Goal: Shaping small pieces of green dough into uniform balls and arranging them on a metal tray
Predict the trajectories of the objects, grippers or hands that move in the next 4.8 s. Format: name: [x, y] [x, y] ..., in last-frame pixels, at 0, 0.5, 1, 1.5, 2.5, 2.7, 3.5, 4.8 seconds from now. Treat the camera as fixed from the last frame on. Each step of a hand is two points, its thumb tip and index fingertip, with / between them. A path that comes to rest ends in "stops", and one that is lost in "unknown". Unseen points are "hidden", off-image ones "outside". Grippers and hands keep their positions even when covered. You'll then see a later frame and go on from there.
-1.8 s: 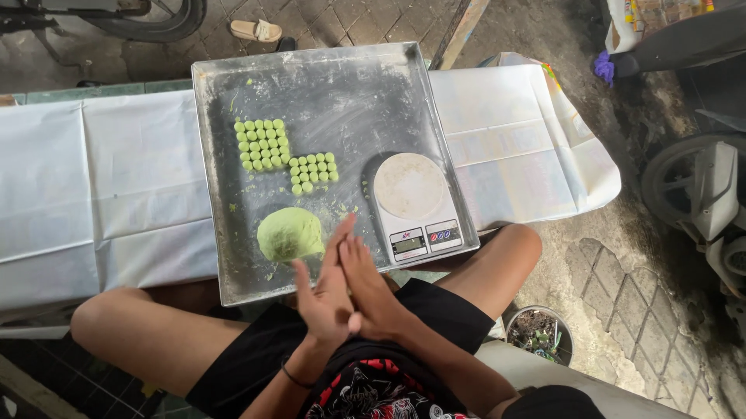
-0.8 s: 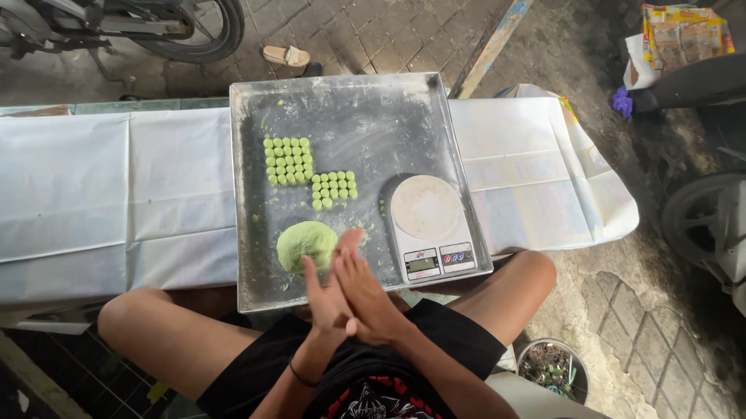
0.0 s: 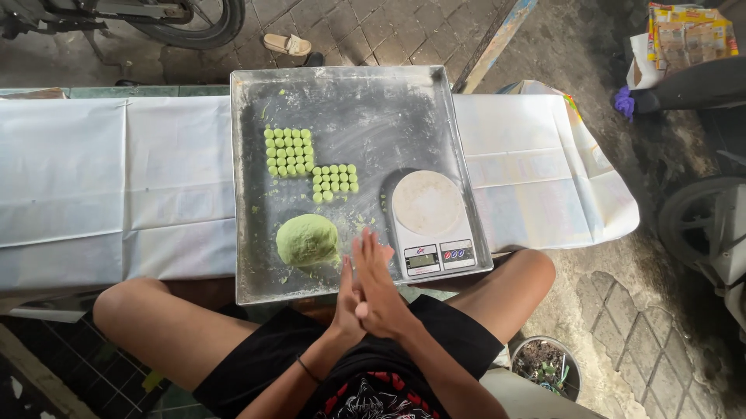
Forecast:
small green dough ball: hidden hidden hidden [342, 278] [338, 199] stops
left hand: [339, 258]/[375, 244] [306, 252]/[360, 231] [346, 254]/[374, 241] [320, 246]/[339, 228] [490, 393]/[522, 368] [460, 360]/[474, 330] [321, 234]/[321, 215] [326, 235]/[315, 219]
right hand: [355, 313]/[353, 243] [351, 333]/[347, 256] [353, 325]/[349, 249] [338, 286]/[339, 265] [338, 206]/[339, 200] [344, 212]/[346, 206] [324, 251]/[329, 227] [390, 230]/[387, 227]

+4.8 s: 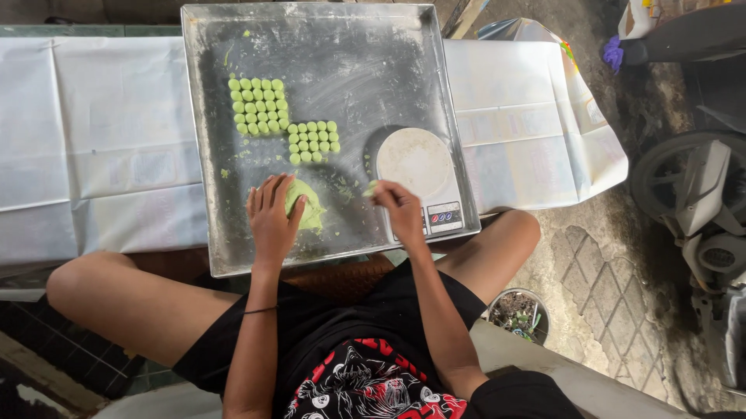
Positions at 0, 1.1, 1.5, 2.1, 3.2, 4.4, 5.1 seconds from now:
small piece of green dough: [371, 190] [403, 180] [414, 177] stops
right hand: [375, 192]/[372, 189] [405, 179]/[409, 169] [318, 224]/[320, 207] [320, 221]/[323, 216] [413, 182]/[418, 172] [354, 203]/[355, 192] [338, 219]/[336, 215]

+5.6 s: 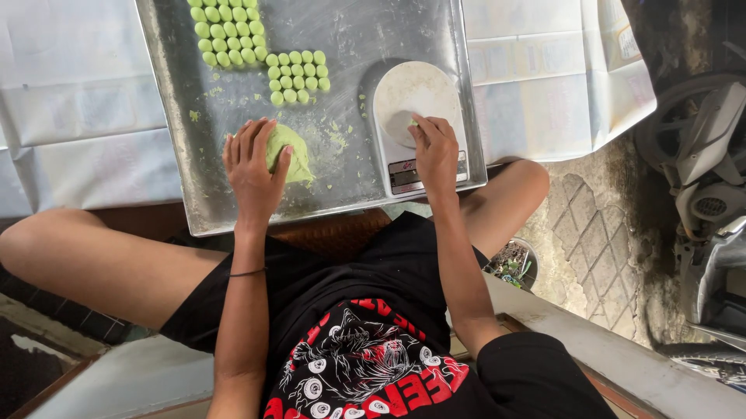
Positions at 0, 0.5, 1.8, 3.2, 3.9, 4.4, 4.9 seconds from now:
small piece of green dough: [414, 122] [347, 171] [344, 180] [341, 177] [350, 184] [345, 183] [343, 175]
left hand: [289, 146]/[274, 124] [348, 180]/[351, 159] [342, 178]/[342, 152] [343, 178]/[346, 153] [351, 183]/[350, 154] [346, 178]/[350, 153] [342, 176]/[342, 169]
right hand: [411, 128]/[414, 117] [346, 166]/[351, 154] [346, 178]/[346, 171] [346, 177]/[342, 169] [354, 172]/[353, 176] [350, 173]/[348, 178] [350, 174]/[347, 168]

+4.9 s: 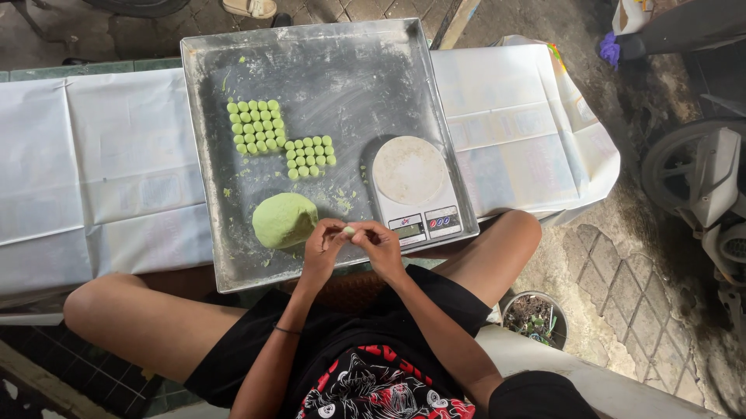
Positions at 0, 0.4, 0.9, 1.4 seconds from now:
small piece of green dough: [347, 232] [345, 234] [332, 236] [316, 227]
left hand: [347, 233]/[347, 227] [346, 234]/[348, 226] [330, 235]/[331, 227] [316, 227]/[319, 219]
right hand: [353, 230]/[351, 226] [360, 219]/[357, 214] [320, 234]/[315, 212] [316, 234]/[314, 216]

